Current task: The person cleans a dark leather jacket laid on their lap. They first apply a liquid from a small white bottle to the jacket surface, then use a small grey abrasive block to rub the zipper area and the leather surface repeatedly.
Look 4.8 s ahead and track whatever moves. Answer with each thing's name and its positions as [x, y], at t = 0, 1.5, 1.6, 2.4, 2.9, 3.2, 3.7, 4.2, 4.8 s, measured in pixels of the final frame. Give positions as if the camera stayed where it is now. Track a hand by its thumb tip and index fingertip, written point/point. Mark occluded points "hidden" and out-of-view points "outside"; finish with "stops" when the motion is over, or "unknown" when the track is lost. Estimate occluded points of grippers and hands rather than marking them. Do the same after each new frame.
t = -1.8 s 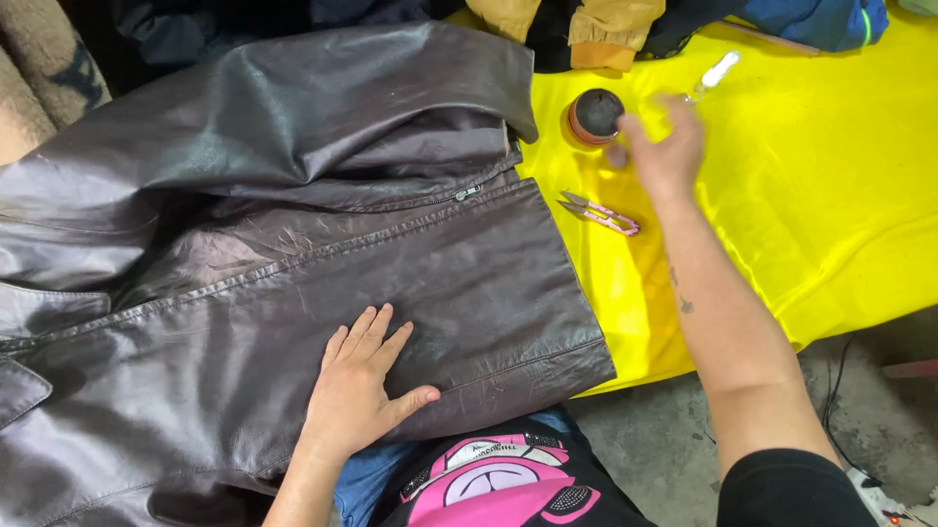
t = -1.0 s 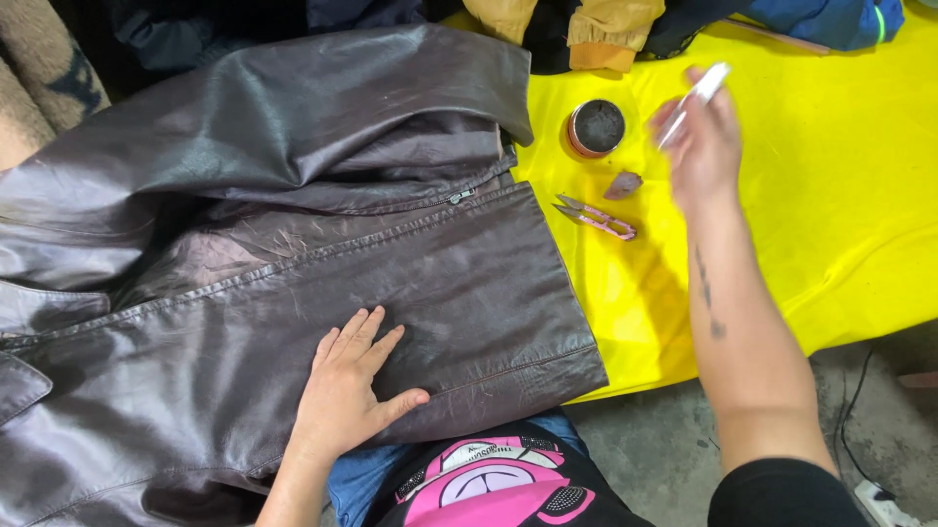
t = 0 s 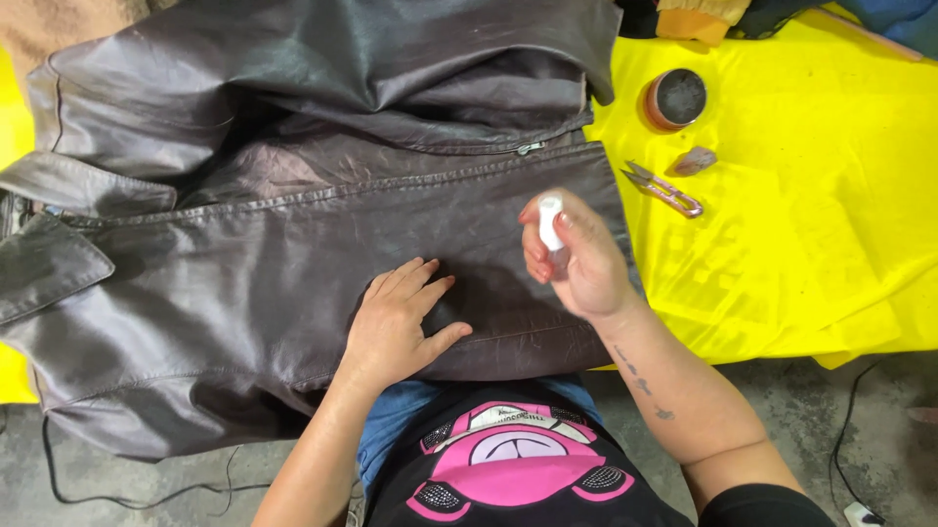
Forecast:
small clear spray bottle with white top: [553, 234] [563, 273] [565, 267] [677, 258] [692, 244] [692, 236] [647, 262] [635, 268] [623, 306]
small translucent bottle cap: [550, 209] [402, 249] stops
left hand: [465, 328]/[450, 282] [415, 248]/[417, 241] [418, 249]/[419, 243] [418, 249]/[420, 241] [419, 248]/[421, 244] [419, 248]/[420, 244] [419, 251]/[422, 245] [418, 249]/[420, 242] [413, 249]/[415, 242]
right hand: [558, 213]/[522, 213] [569, 252]/[524, 229] [580, 250]/[546, 216] [661, 249]/[654, 231] [683, 246]/[695, 205] [673, 237]/[717, 190] [628, 255]/[643, 228] [616, 262]/[624, 240] [602, 301]/[607, 281]

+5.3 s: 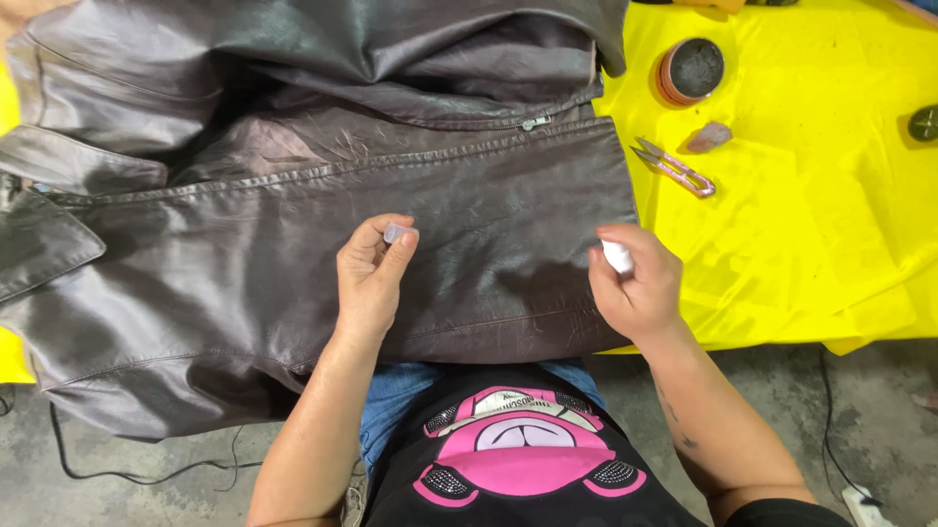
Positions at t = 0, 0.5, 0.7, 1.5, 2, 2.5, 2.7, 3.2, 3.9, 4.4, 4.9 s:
small clear spray bottle with white top: [619, 259] [684, 233] [689, 257] [582, 291] [534, 253] [513, 232] [494, 241] [457, 259] [804, 40] [772, 16] [768, 18]
small translucent bottle cap: [397, 233] [400, 233] [401, 231] [401, 234] [379, 232] [380, 232] [411, 238] [439, 253] [838, 17] outside outside
left hand: [410, 232]/[411, 224] [414, 233]/[416, 226] [415, 233]/[418, 226] [414, 233]/[417, 226] [399, 231]/[400, 219] [405, 237]/[401, 210] [431, 252]/[424, 218] [449, 267]/[445, 236] [422, 241]/[427, 239] stops
right hand: [595, 247]/[599, 229] [667, 221]/[678, 197] [673, 246]/[686, 222] [565, 289]/[563, 264] [525, 252]/[515, 232] [506, 237]/[498, 212] [492, 255]/[485, 213] [466, 273]/[438, 235] [787, 32]/[813, 27] [737, 30]/[762, 13] [769, 47]/[789, 39]

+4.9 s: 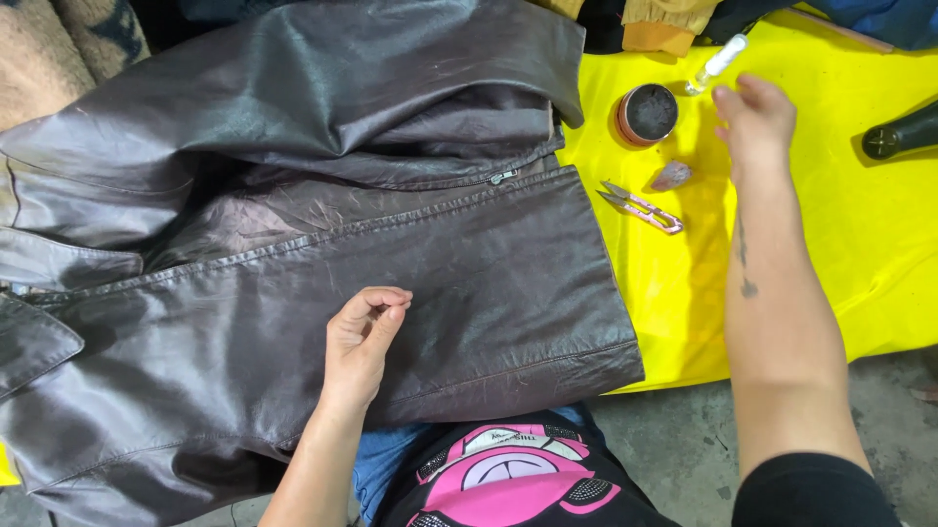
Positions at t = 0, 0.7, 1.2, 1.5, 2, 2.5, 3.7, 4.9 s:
small grey abrasive block: [670, 177] [662, 157] [432, 227] [486, 198] [525, 189] [526, 183] [449, 215] [478, 202]
left hand: [401, 308]/[403, 302] [398, 288]/[396, 271] [380, 226]/[380, 215] stops
right hand: [717, 87]/[735, 76] [645, 161]/[663, 141] [428, 227]/[431, 221] [472, 197]/[481, 190] [509, 192]/[521, 188] [509, 190]/[523, 187] [441, 219]/[445, 213] [470, 206]/[471, 202]

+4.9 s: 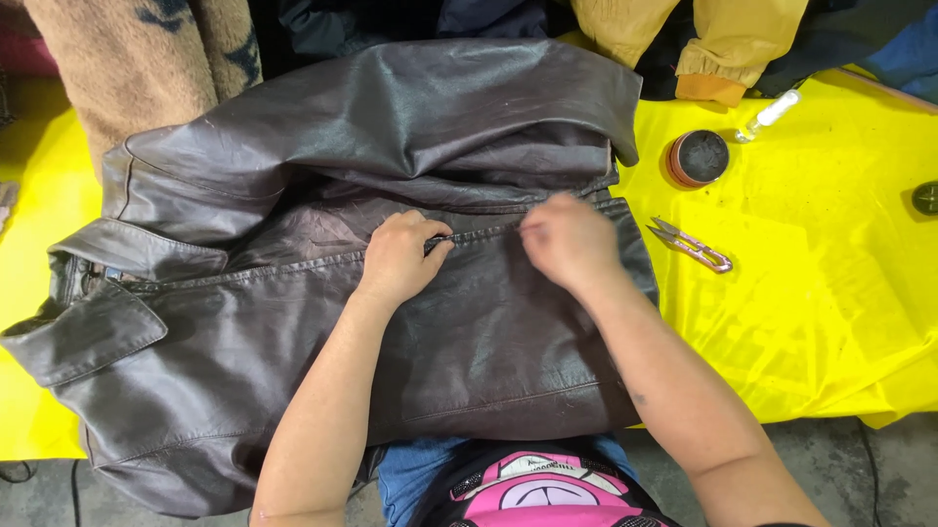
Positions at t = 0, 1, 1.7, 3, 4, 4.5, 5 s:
small grey abrasive block: [535, 228] [542, 227] [530, 234] [554, 223] [545, 229] [553, 223] [554, 223]
right hand: [528, 232]/[528, 228] [531, 228]/[533, 226] [528, 246]/[523, 228] [545, 222]/[545, 216] [535, 224]/[535, 223] [541, 216]/[543, 216] [539, 218]/[542, 215]

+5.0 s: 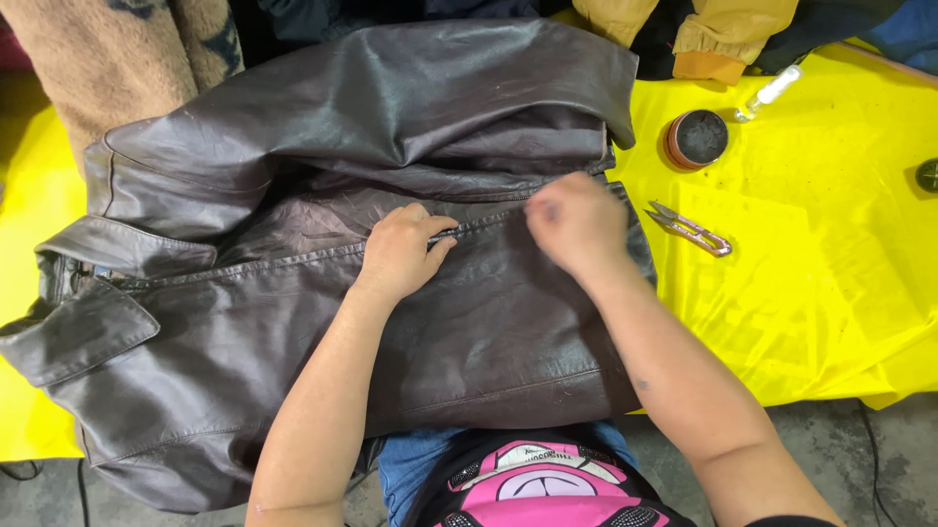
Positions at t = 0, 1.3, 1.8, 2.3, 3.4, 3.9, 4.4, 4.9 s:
small grey abrasive block: [550, 211] [552, 208] [546, 213] [545, 215] [547, 209] [493, 213] [487, 236] [525, 215]
right hand: [534, 205]/[537, 202] [544, 208]/[547, 206] [538, 212]/[539, 211] [535, 213]/[537, 213] [535, 208]/[537, 207] [487, 232]/[483, 219] [485, 245]/[489, 247] [520, 213]/[519, 213]

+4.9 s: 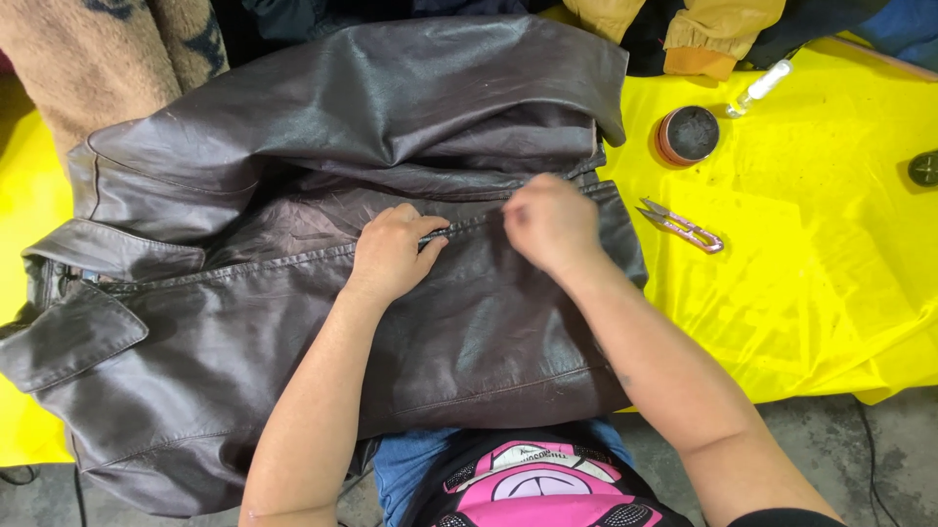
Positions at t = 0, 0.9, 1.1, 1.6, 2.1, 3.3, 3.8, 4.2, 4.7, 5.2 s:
small grey abrasive block: [516, 214] [539, 211] [556, 201] [564, 198] [561, 200] [581, 189] [586, 188] [619, 180] [589, 190] [533, 207]
right hand: [511, 212]/[510, 212] [531, 208]/[530, 208] [547, 202]/[547, 200] [550, 198]/[552, 196] [547, 199]/[549, 196] [568, 185]/[567, 184] [573, 189]/[573, 187] [607, 183]/[608, 178] [574, 195]/[577, 192] [524, 206]/[526, 205]

